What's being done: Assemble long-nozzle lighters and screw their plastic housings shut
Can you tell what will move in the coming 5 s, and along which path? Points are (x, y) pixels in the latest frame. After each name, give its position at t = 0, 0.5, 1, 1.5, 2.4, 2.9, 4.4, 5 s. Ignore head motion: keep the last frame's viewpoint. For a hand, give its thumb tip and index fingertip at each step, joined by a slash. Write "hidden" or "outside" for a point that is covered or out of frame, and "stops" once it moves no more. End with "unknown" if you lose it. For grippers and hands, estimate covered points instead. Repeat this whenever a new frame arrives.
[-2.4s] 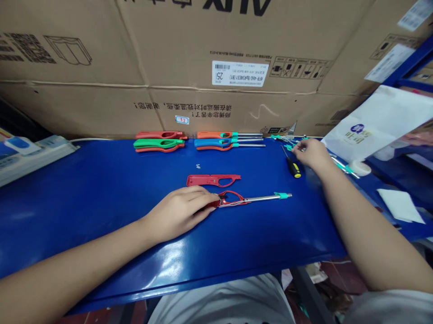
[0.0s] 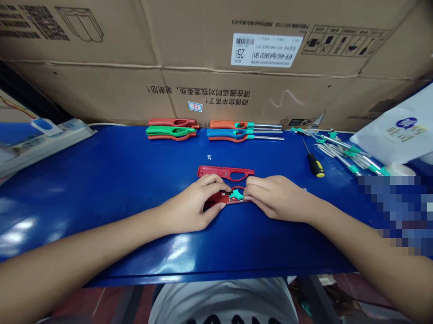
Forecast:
right hand: (247, 197)/(249, 200) (247, 200)/(248, 203) (247, 203)/(247, 202) (242, 208)/(242, 199) (241, 204)/(232, 192) (244, 201)/(235, 188) (257, 198)/(251, 202) (257, 197)/(251, 200)

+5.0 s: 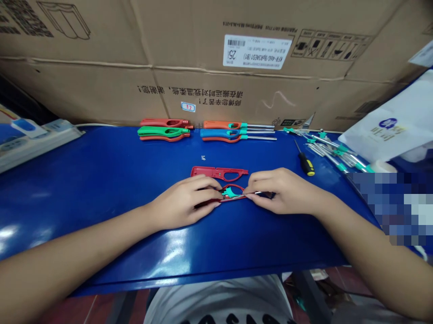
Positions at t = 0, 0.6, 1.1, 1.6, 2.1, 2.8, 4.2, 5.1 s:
clear lighter fuel tank: hidden hidden (317, 135) (243, 173) (226, 191) (224, 191) (218, 191) (220, 191)
left hand: (216, 204)/(224, 202) (213, 203)/(221, 199) (213, 202)/(223, 202) (219, 201)/(226, 187) (222, 200)/(228, 189) (220, 198)/(231, 191) (215, 195)/(224, 191) (215, 193)/(225, 189)
right hand: (251, 196)/(244, 199) (311, 154)/(312, 148) (303, 141)/(307, 141) (241, 179)/(246, 172) (235, 198)/(223, 190) (242, 192)/(236, 190) (236, 201)/(233, 203) (239, 192)/(243, 194)

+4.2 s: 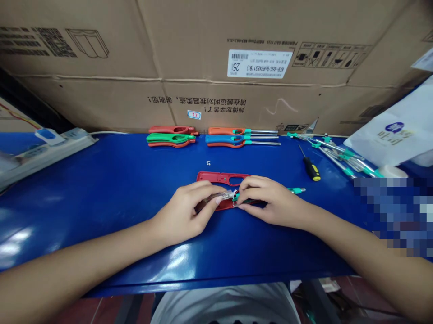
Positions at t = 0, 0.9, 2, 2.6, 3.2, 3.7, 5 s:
clear lighter fuel tank: (224, 195) (225, 196) (229, 197) stops
left hand: (221, 200)/(230, 196) (221, 197)/(230, 194) (224, 198)/(234, 195) (224, 201)/(236, 197) (226, 202)/(237, 200) (226, 204)/(236, 202) (229, 206)/(237, 199)
right hand: (241, 206)/(238, 208) (245, 197)/(249, 198) (242, 202)/(243, 204) (241, 202)/(245, 205) (242, 201)/(243, 205) (242, 202)/(244, 207) (241, 200)/(242, 200)

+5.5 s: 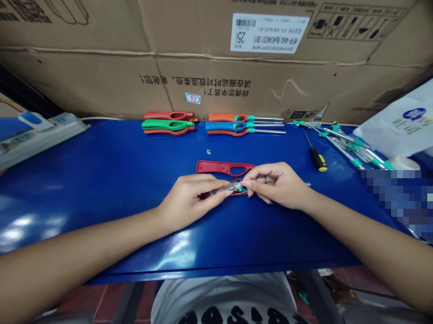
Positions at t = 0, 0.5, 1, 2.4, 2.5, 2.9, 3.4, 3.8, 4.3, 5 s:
red lighter body with metal nozzle: (237, 192) (237, 192) (234, 188) (235, 182) stops
teal plastic trigger: (241, 188) (241, 188) (236, 185) (236, 179) (235, 178) (238, 179) (237, 179) stops
clear lighter fuel tank: (231, 187) (231, 188) (216, 186) (211, 185) (212, 185) hidden hidden hidden hidden hidden
left hand: (229, 193)/(236, 188) (229, 194)/(237, 189) (221, 187)/(228, 181) (212, 187)/(219, 183) (214, 189)/(220, 184) (228, 188)/(237, 184) (226, 192)/(236, 187) stops
right hand: (241, 186)/(241, 186) (239, 187)/(242, 189) (251, 186)/(244, 178) (250, 190)/(236, 178) (251, 191)/(235, 176) (252, 187)/(248, 187) (250, 189)/(245, 188) (252, 188)/(247, 190) (255, 192)/(245, 191) (256, 192)/(248, 192)

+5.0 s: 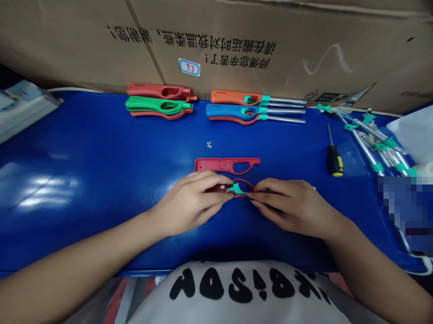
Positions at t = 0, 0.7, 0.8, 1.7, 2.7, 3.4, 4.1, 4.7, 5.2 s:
red lighter body with metal nozzle: (240, 192) (240, 191) (241, 191) (241, 192) (241, 189) (241, 181) stops
red housing cover half: (227, 165) (227, 165) (227, 165) (227, 165) (227, 165) (227, 165) (235, 158) stops
teal plastic trigger: (236, 188) (236, 188) (236, 188) (237, 189) (237, 186) (237, 178) (244, 179) stops
left hand: (224, 200)/(236, 198) (224, 200)/(235, 197) (224, 200)/(236, 197) (226, 201)/(234, 198) (226, 199)/(236, 193) (213, 185)/(216, 181) (218, 187)/(225, 179) (219, 187)/(226, 180) (216, 186)/(221, 181)
right hand: (258, 203)/(250, 200) (261, 200)/(252, 198) (261, 199)/(252, 197) (257, 205)/(247, 201) (257, 197)/(249, 196) (264, 178)/(252, 169) (246, 201)/(231, 184) (266, 173)/(248, 158) (250, 198)/(239, 180)

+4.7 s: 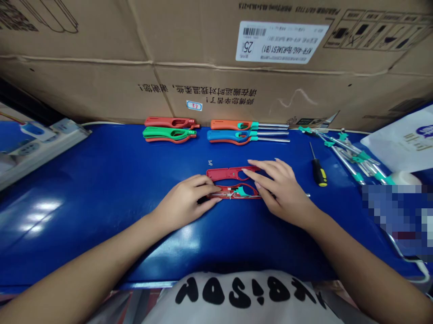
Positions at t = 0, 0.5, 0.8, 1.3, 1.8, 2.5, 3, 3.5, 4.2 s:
red housing cover half: (233, 173) (232, 174) (233, 173) (242, 175) (234, 191) stops
left hand: (220, 199)/(225, 192) (217, 197)/(221, 194) (217, 197)/(222, 192) (216, 192)/(222, 179) (219, 204)/(224, 186) (219, 203)/(224, 187) (218, 202)/(224, 188) (219, 199)/(225, 185) (218, 199)/(227, 184)
right hand: (259, 185)/(243, 172) (248, 208)/(237, 192) (257, 181)/(247, 175) (265, 174)/(266, 175) (254, 185)/(244, 178) (251, 194)/(241, 179) (245, 201)/(239, 182) (245, 199)/(240, 182) (246, 198)/(241, 183)

